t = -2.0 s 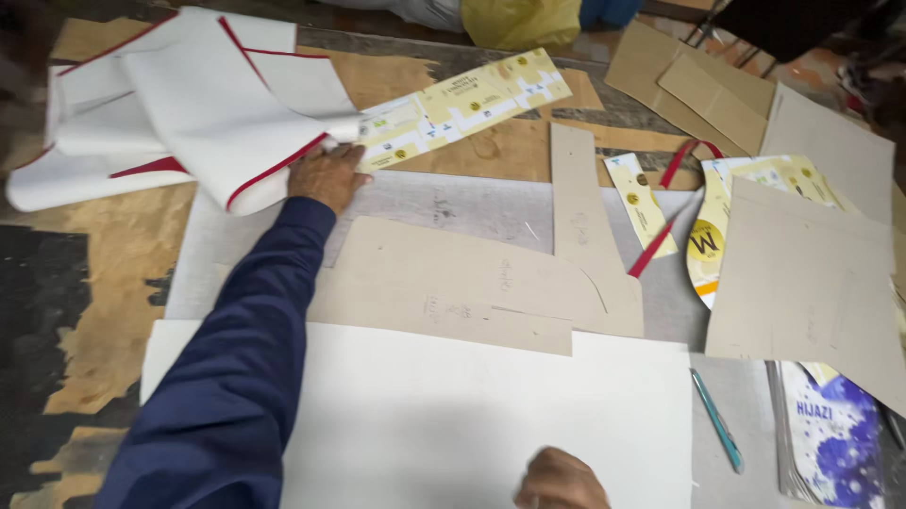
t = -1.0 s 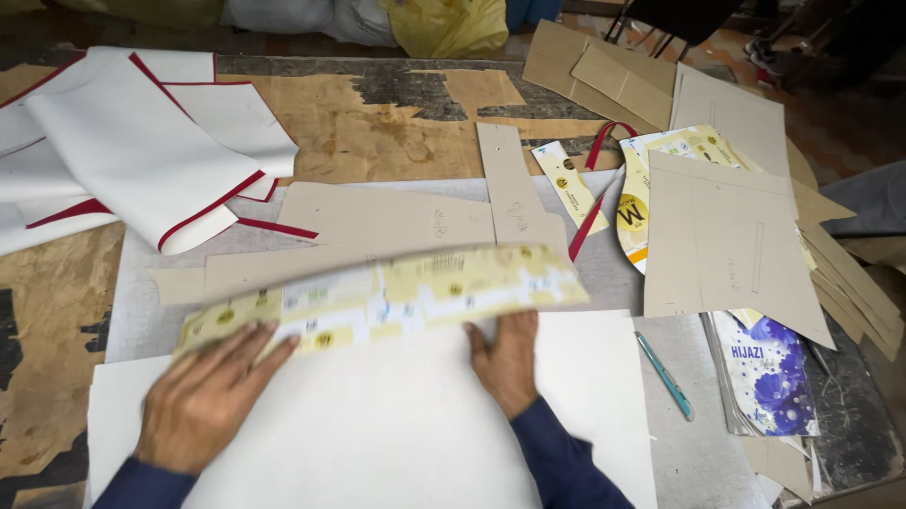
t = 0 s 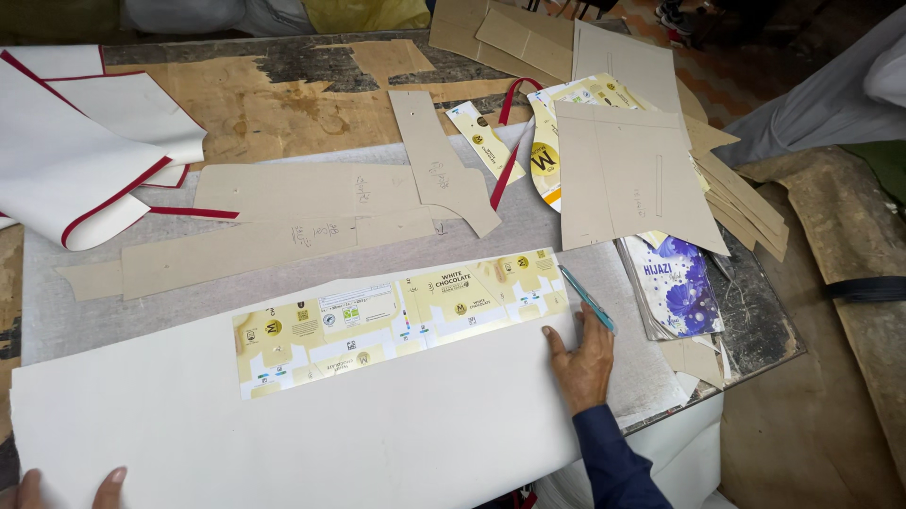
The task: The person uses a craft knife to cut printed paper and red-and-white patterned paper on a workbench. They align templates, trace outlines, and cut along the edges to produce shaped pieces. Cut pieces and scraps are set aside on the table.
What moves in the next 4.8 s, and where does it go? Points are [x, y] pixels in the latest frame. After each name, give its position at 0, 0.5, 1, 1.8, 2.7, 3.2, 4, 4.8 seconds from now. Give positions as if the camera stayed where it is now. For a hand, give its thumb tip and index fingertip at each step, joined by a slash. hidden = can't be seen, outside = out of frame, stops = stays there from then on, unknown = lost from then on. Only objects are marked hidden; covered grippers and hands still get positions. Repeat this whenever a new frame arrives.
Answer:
long yellow white-chocolate template: [401, 322] [401, 322] [411, 302] [408, 308] [405, 308] [396, 309] [393, 310] [408, 297]
teal craft knife: [587, 298] [587, 298] [587, 298] [587, 298] [584, 272] [575, 260] [600, 351] [559, 304]
large white sheet: [311, 424] [311, 421] [344, 405] stops
left hand: [95, 439]/[35, 439] [150, 434]/[96, 411] [299, 373]/[282, 303] [300, 373]/[272, 313] [312, 374]/[272, 312] [545, 296]/[543, 253] [534, 305]/[538, 250] [335, 354]/[322, 327]
right hand: [548, 334]/[583, 306] [567, 333]/[578, 303] [553, 317]/[552, 300] [562, 310]/[563, 298] [587, 280]/[590, 266] [570, 271]/[572, 244] [595, 358]/[586, 337] [541, 304]/[553, 288]

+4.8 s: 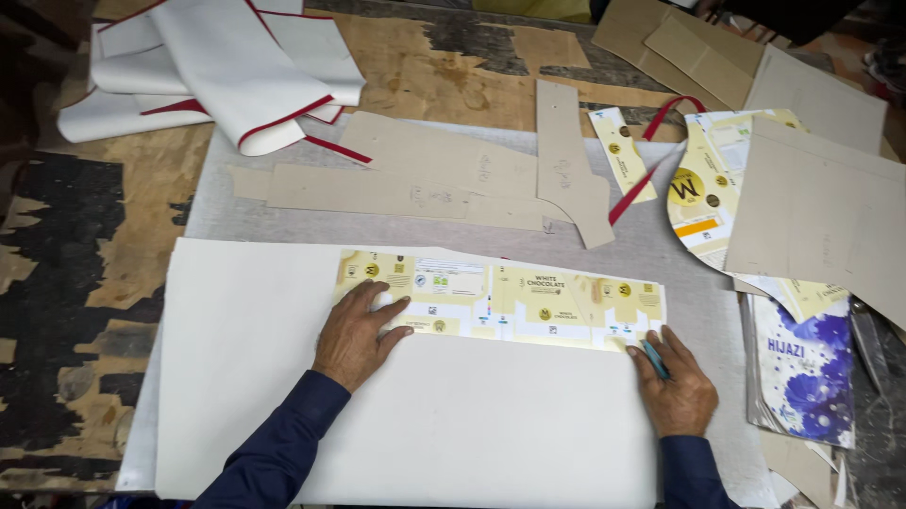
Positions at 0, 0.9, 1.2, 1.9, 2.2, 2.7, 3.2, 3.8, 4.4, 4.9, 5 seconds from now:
teal craft knife: [655, 359] hidden hidden [687, 298] [677, 329] [649, 359] [496, 338] [377, 332] [483, 354] [568, 371] [456, 374]
left hand: [414, 331]/[409, 302] [410, 335]/[405, 311] [409, 336]/[405, 308] [406, 342]/[402, 315] [394, 333]/[401, 307] [369, 316]/[365, 272] [368, 286]/[402, 264] [382, 289]/[426, 264] [344, 307]/[420, 269] [379, 279]/[424, 269] [407, 266]/[428, 270]
right hand: [632, 352]/[651, 340] [373, 256]/[364, 247] [430, 266]/[416, 258] [695, 300]/[695, 302] [665, 336]/[681, 315] [626, 351]/[647, 341] [498, 352]/[490, 329] [365, 340]/[338, 323] [623, 366]/[598, 355] [579, 386]/[564, 364] [459, 391]/[452, 370]

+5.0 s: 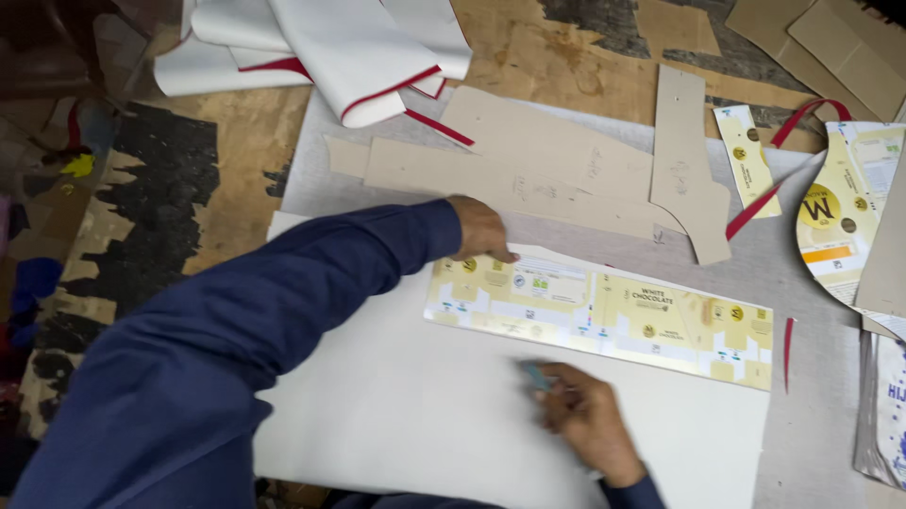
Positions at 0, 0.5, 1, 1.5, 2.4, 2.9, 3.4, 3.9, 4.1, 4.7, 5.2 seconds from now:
long yellow white-chocolate template: [595, 310] [603, 317] [603, 321] [598, 318] [742, 262] [838, 260] stops
teal craft knife: [537, 376] [452, 269] [432, 337] [471, 346] outside [601, 318] [705, 328] [752, 487] [728, 433] [676, 314] [600, 334]
long white cut panel with red backing: hidden hidden hidden hidden [580, 304] [577, 301] [610, 326] [612, 452] [824, 440] [587, 328] [385, 28]
long thin red-and-white offcut strip: hidden hidden hidden hidden hidden [583, 260] [583, 260] [555, 302] [588, 330] [701, 276] [593, 314]
left hand: [497, 258]/[517, 265] [466, 262]/[525, 271] [472, 267]/[529, 278] [492, 258]/[511, 257] [461, 325]/[450, 267] [471, 325]/[459, 264] [474, 330]/[445, 254] [598, 452]/[636, 412] [569, 444]/[550, 440] [596, 298]/[610, 280] [338, 3]/outside
right hand: [544, 396]/[537, 373] [442, 268]/[457, 248] [424, 339]/[437, 311] [471, 363]/[470, 332] outside [586, 330]/[603, 291] [660, 339]/[682, 339] [766, 491]/[721, 480] outside [629, 291]/[633, 278] [602, 334]/[602, 317]

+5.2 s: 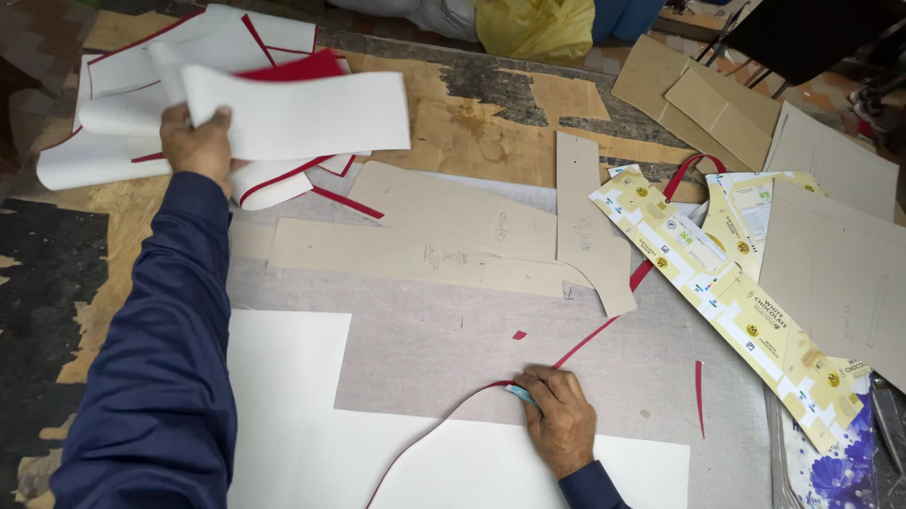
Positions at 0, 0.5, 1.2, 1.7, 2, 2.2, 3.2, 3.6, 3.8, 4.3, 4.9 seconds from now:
teal craft knife: [521, 394] [592, 464] [684, 475] [669, 387] [612, 285] [602, 260] [606, 508] [664, 500] [655, 476] [657, 468] [657, 468]
large white sheet: [361, 445] [361, 445] [412, 474] [410, 441] [422, 467] stops
long white cut panel with red backing: [290, 110] [236, 126] stops
short curved template, brown and printed: [587, 226] [587, 226] [587, 226] [587, 226] [590, 230] [581, 224] [525, 445] [588, 425] [595, 415] [590, 406] [589, 405]
long thin red-and-white offcut strip: [495, 385] [473, 442] outside outside outside outside [646, 441] outside outside stops
left hand: [229, 97]/[197, 89] [157, 90]/[47, 95] [297, 332]/[281, 322] [306, 263]/[296, 257] [420, 400]/[405, 355] [433, 417]/[415, 358] [427, 454]/[431, 401] [488, 425]/[486, 378] [506, 416]/[502, 371] [492, 411]/[487, 364] [489, 411]/[488, 366]
right hand: [523, 394]/[521, 377] [596, 443]/[599, 433] [665, 467]/[678, 471] [667, 394]/[680, 384] [591, 297]/[623, 276] [575, 289]/[613, 256] [593, 504]/[606, 473] [663, 490]/[669, 467] [647, 465]/[649, 441] [645, 456]/[668, 441] [653, 459]/[665, 442]

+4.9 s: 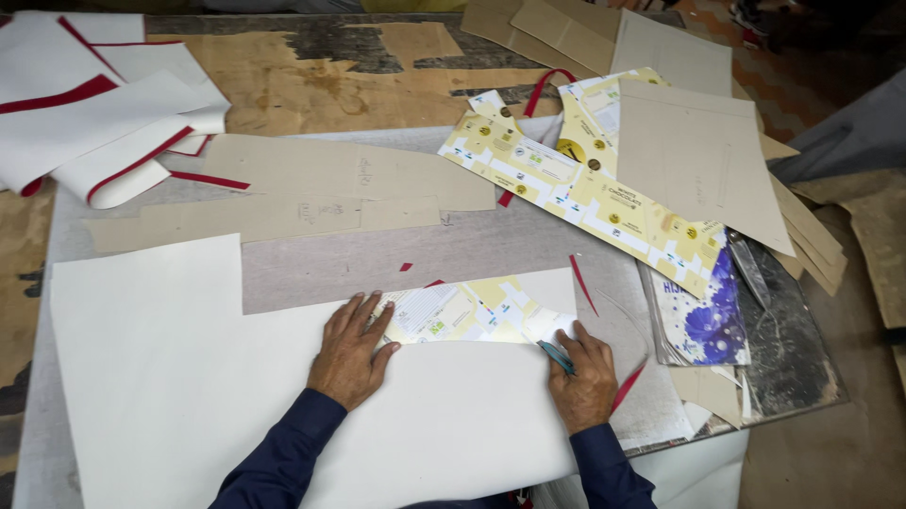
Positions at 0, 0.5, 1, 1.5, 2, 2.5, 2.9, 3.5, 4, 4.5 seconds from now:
teal craft knife: [558, 358] [563, 355] [581, 349] [584, 347] [584, 346] [582, 347] [581, 347] [369, 362] stops
short curved template, brown and printed: [474, 312] [478, 312] [481, 310] [486, 309] [488, 310] [491, 309] [493, 309] [472, 312] stops
narrow template strip with M logo: [292, 218] [292, 218] [292, 215] [238, 209] [250, 343] [268, 344] [273, 345] [265, 345] [254, 345] [255, 341]
left hand: [395, 345]/[388, 306] [397, 342]/[386, 298] [290, 256]/[301, 203] [257, 206]/[275, 182] [267, 327]/[308, 301] [279, 329]/[317, 305] [286, 326]/[319, 303] [287, 327]/[318, 303] [187, 396]/[172, 365] [185, 383]/[175, 355]
right hand: [554, 352]/[561, 333] [552, 349]/[576, 320] [568, 339]/[602, 324] [574, 335]/[596, 330] [573, 337]/[593, 332] [569, 336]/[591, 332] [569, 336]/[591, 333] [365, 354]/[356, 328] stops

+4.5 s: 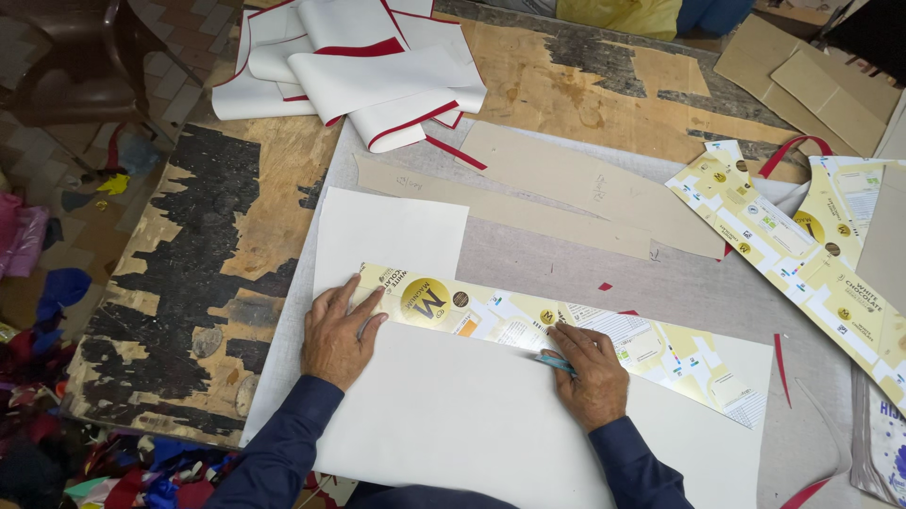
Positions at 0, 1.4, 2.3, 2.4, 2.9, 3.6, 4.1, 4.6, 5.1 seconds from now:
teal craft knife: [553, 362] hidden [532, 297] [482, 335] [376, 298] [361, 344] [393, 335] [406, 332] [545, 368]
left hand: [383, 321]/[382, 293] [422, 335]/[419, 337] [397, 309]/[414, 308] [407, 292]/[416, 293] [424, 299]/[457, 308] [414, 294]/[472, 319] [445, 307]/[472, 316] [462, 314]/[463, 309] [447, 302]/[466, 310]
right hand: [547, 352]/[552, 328] [398, 271]/[386, 259] [542, 308]/[532, 296] [491, 350]/[486, 331] [365, 296]/[382, 278] [352, 350]/[368, 328] [387, 342]/[381, 324] [390, 346]/[377, 320] [525, 367]/[512, 350]

